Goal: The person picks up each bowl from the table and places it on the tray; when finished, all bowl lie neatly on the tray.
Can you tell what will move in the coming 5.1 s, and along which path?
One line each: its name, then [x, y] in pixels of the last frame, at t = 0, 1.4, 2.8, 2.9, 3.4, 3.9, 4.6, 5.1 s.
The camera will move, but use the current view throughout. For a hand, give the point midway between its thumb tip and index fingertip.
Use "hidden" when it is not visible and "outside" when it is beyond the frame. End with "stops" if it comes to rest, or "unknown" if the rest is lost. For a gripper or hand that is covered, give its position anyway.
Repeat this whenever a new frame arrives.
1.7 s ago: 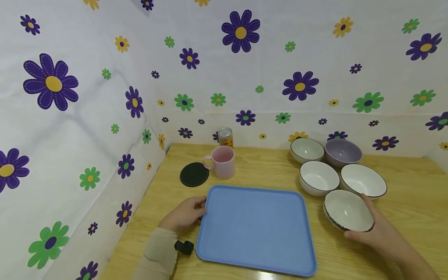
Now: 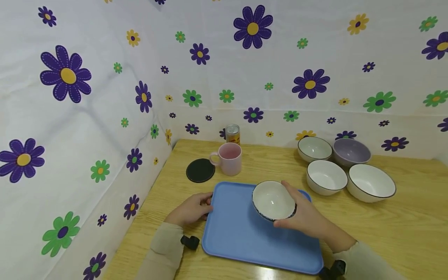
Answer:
cream bowl with blue patterned outside: [274, 202] [232, 193] stops
right hand: [277, 199] [237, 188] [267, 184] [272, 185] [312, 180] [357, 172] [379, 178] [373, 180]

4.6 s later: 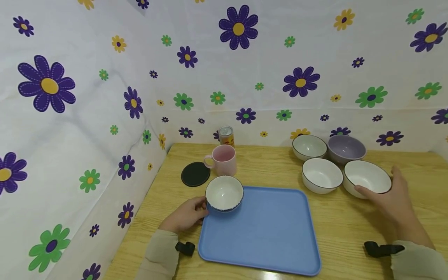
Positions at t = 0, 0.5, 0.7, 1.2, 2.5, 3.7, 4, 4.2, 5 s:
white bowl with dark rim: [367, 180] [366, 179] [366, 180] [373, 173] [305, 185] [269, 201] [267, 199] stops
right hand: [374, 174] [368, 176] [367, 177] [372, 171] [308, 182] [273, 196] stops

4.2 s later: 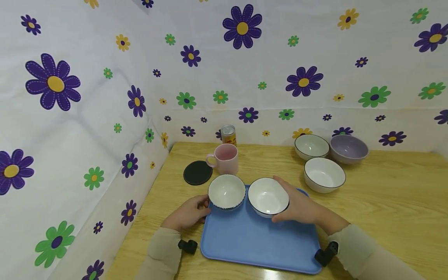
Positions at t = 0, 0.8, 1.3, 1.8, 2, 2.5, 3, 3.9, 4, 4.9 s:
white bowl with dark rim: [325, 175] [325, 175] [325, 175] [325, 175] [325, 175] [324, 175] [326, 177] [312, 183] [308, 186] [253, 231]
right hand: [272, 194] [273, 192] [297, 180] [331, 167] [330, 168] [325, 171] [326, 173] [314, 180] [309, 183] [257, 226]

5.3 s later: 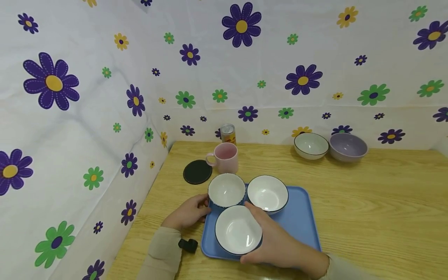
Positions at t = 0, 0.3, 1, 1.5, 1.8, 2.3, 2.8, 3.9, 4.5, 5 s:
white bowl with dark rim: [239, 230] [234, 230] [227, 232] stops
right hand: [243, 225] [237, 225] [230, 227] [235, 222] [259, 212] [345, 154] [364, 150] [350, 146] [351, 148] [357, 153]

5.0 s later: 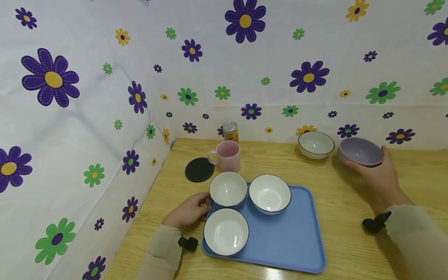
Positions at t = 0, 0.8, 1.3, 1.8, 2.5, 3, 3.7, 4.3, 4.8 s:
purple bowl: [361, 154] [345, 178] [317, 208] [291, 234] [276, 240] [274, 239] stops
right hand: [364, 153] [350, 177] [322, 208] [298, 230] [283, 236] [280, 235] [283, 230] [317, 162] [327, 144]

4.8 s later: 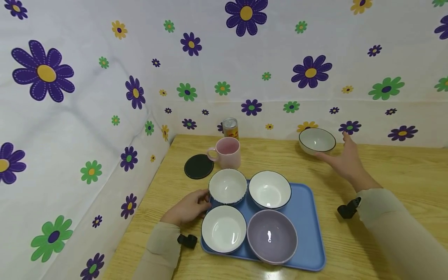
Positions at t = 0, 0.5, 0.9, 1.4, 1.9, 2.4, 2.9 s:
pale grey-green bowl: [317, 142] [317, 141] [316, 141] [318, 146] [322, 167] [323, 201] [314, 213]
right hand: [328, 141] [319, 142] [318, 140] [320, 146] [325, 165] [325, 198] [317, 210]

